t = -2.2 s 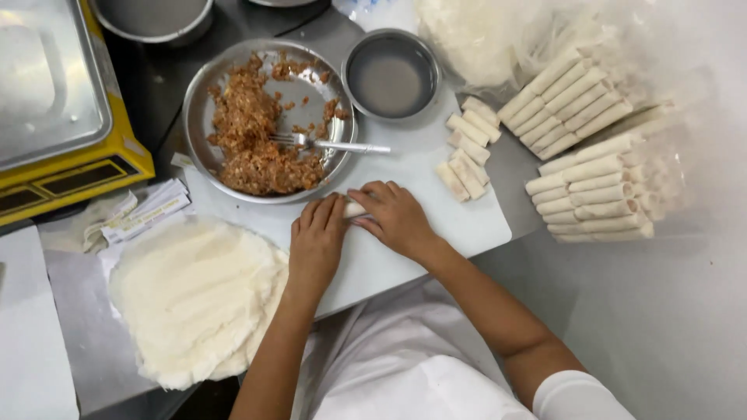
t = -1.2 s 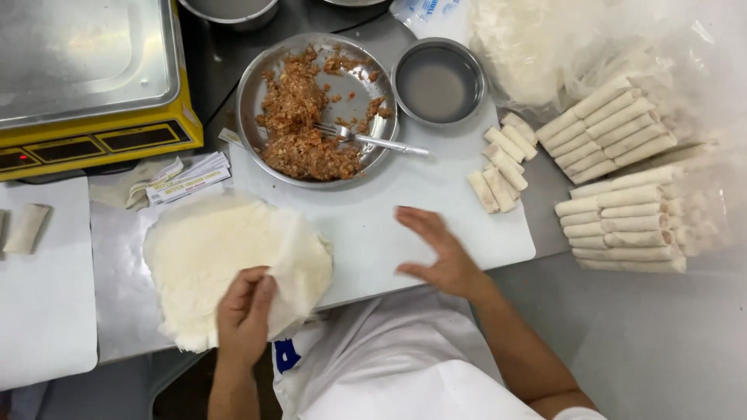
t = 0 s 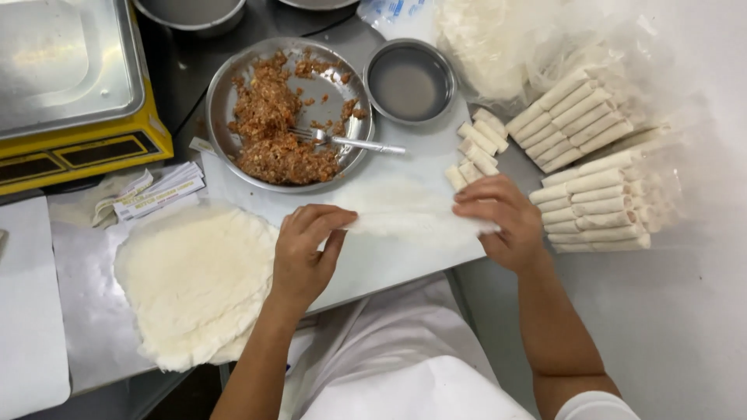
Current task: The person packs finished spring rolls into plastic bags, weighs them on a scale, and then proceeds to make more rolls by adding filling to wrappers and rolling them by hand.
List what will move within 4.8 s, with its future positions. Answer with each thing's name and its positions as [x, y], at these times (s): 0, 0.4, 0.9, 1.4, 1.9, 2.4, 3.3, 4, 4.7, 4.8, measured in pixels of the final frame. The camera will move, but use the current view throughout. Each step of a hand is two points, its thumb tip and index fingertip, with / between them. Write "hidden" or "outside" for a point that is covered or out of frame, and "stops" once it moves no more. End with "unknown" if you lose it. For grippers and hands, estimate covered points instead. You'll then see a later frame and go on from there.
thin wrapper made into a spring roll: [406, 222] [380, 234] [361, 246] [371, 233] [371, 233] [371, 233] [361, 228] [375, 235] [383, 225] [377, 223]
metal fork: [348, 141] [348, 141] [348, 141] [350, 119] [333, 125] [422, 248] [344, 147] stops
left hand: [342, 227]/[356, 218] [322, 266]/[331, 248] [333, 262]/[324, 246] [393, 290]/[393, 276] [377, 279]/[389, 278] [386, 287]/[391, 280] [381, 249]/[378, 232] [365, 263]/[367, 255] [377, 261]/[383, 249] [374, 262]/[376, 241]
right hand: [471, 232]/[452, 211] [451, 206]/[431, 204] [346, 229]/[343, 182] [376, 122]/[360, 112] [342, 127]/[335, 128] [456, 247]/[443, 243] [376, 231]/[365, 203] [418, 244]/[403, 238] [407, 247]/[399, 237] [386, 262]/[378, 243]

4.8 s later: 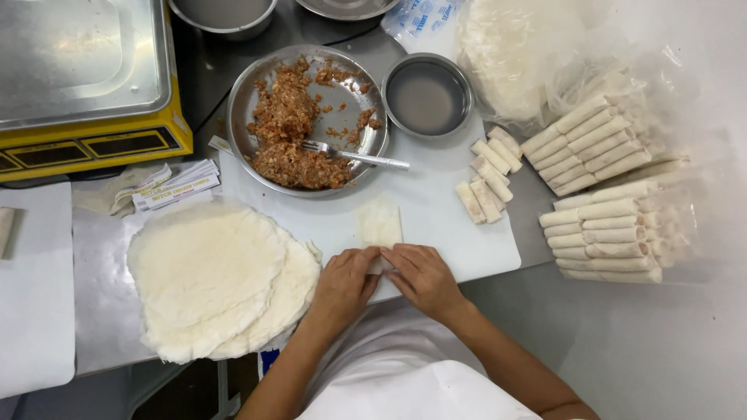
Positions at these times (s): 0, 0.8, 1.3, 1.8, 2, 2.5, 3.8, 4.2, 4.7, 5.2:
thin wrapper made into a spring roll: [381, 233] [369, 262] [375, 251] [373, 244] [372, 241] [377, 243] [378, 217] [387, 245] [495, 192] [494, 192]
left hand: [375, 271]/[378, 250] [363, 290]/[380, 276] [376, 282]/[379, 269] [372, 275]/[373, 265] [367, 264]/[368, 258] [372, 256]/[376, 246] [364, 220]/[372, 200] [375, 249]/[376, 235] [388, 269]/[393, 250] [310, 261]/[293, 231]
right hand: [387, 273]/[380, 253] [363, 278]/[346, 231] [389, 289]/[381, 275] [382, 268]/[378, 262] [384, 259]/[379, 257] [379, 257]/[380, 243] [377, 225]/[378, 207] [386, 254]/[386, 238] [490, 203]/[502, 188] [441, 257]/[442, 235]

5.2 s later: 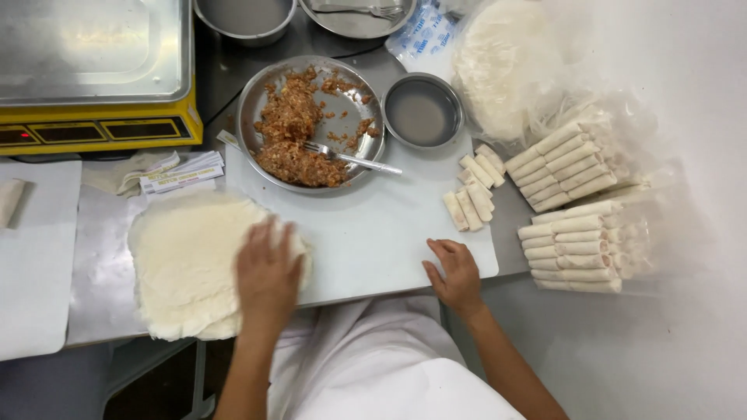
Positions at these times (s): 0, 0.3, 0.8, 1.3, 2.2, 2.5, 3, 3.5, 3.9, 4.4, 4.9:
thin spring roll wrapper: [204, 264] [199, 257] [230, 255] [362, 285] [379, 241] [374, 248] [373, 237] [376, 238] [370, 257] [385, 256] [415, 243]
thin spring roll wrapper: hidden [202, 257] [234, 255] [364, 282] [375, 244] [370, 251] [369, 242] [365, 260] [355, 267] [327, 262] [212, 260]
left hand: [303, 254]/[290, 224] [249, 253]/[246, 240] [209, 252]/[211, 244] [301, 252]/[324, 253] [346, 279]/[344, 254] [340, 274]/[338, 251] [357, 275]/[346, 244] [340, 280]/[348, 258] [319, 260]/[333, 241] [289, 243]/[294, 242] [160, 245]/[155, 242]
right hand: [426, 261]/[429, 240] [435, 249]/[442, 231] [438, 244]/[442, 233] [399, 256]/[402, 241] [357, 273]/[357, 262] [377, 266]/[378, 257] [363, 266]/[366, 255] [370, 255]/[368, 248] [391, 244]/[392, 237] [413, 222]/[409, 225] [446, 219]/[446, 222]

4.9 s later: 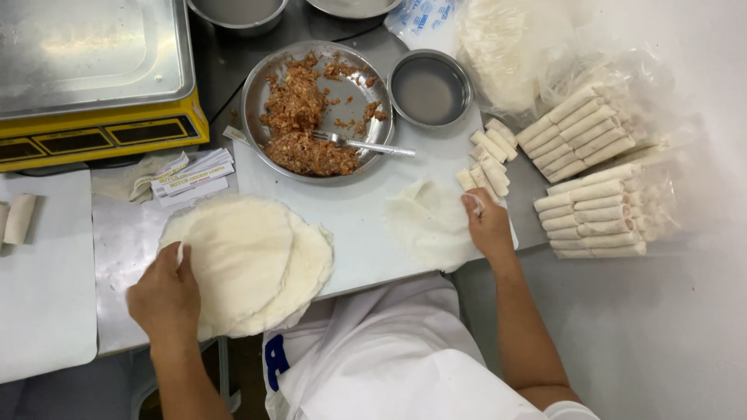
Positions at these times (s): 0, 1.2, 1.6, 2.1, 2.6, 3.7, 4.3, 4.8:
thin spring roll wrapper: [434, 224] [383, 227] [383, 227] [383, 227] [383, 227] [383, 227] [383, 227] [393, 221]
metal fork: [363, 145] [363, 145] [363, 145] [368, 106] [356, 120] [445, 246] [443, 232] [371, 148]
left hand: [182, 249]/[176, 246] [344, 263]/[353, 252] [352, 263]/[357, 256] [396, 283]/[400, 274] [394, 281]/[396, 276] [390, 281]/[392, 280] [385, 282]/[391, 280] [378, 228]/[382, 214]
right hand: [465, 197]/[463, 200] [432, 117]/[440, 126] [422, 179]/[428, 171] [395, 106]/[386, 105] [386, 119]/[373, 119] [483, 246]/[469, 244] [480, 224]/[469, 227] [395, 160]/[388, 157]

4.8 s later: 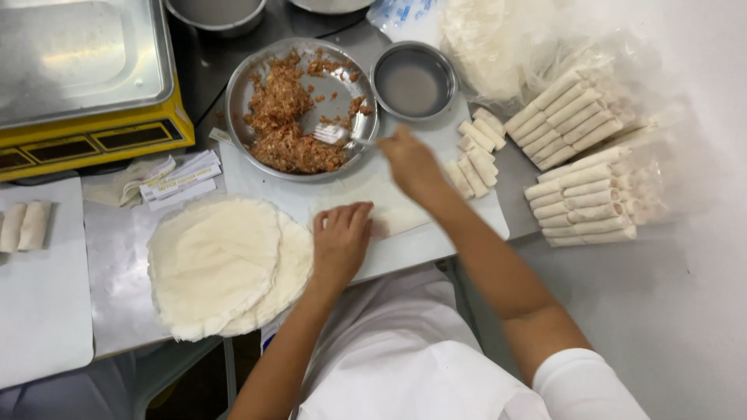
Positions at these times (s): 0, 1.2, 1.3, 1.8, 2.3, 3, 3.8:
thin spring roll wrapper: [383, 212] [365, 219] [370, 214] [376, 210] [374, 220] [375, 232] [372, 220]
left hand: [368, 220]/[370, 206] [340, 254]/[340, 246] [363, 251]/[368, 236] [367, 247]/[385, 230] [371, 254]/[379, 237] [363, 272]/[376, 247] [361, 242]/[369, 234]
right hand: [382, 151]/[376, 149] [394, 238]/[395, 230] [381, 246]/[373, 235] [393, 236]/[385, 228] [385, 254]/[377, 240] [389, 237]/[391, 195] [384, 236]/[377, 230]

